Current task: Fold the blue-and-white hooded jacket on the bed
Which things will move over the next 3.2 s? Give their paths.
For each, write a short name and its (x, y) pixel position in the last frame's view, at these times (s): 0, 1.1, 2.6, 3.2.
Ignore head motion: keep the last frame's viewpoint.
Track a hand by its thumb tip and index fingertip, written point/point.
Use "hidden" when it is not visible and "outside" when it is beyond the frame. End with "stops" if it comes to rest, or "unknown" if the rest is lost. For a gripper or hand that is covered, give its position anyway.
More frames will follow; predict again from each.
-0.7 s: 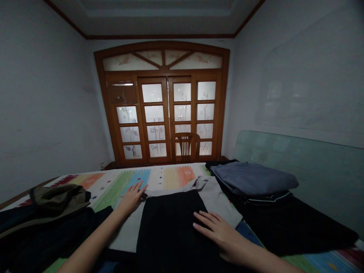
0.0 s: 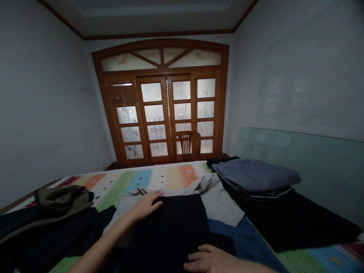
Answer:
dark blue and white hooded jacket: (171, 226) (182, 226) stops
left hand: (160, 202)/(162, 194) (185, 233)/(188, 217) (170, 216)/(166, 199) (145, 195)/(142, 185)

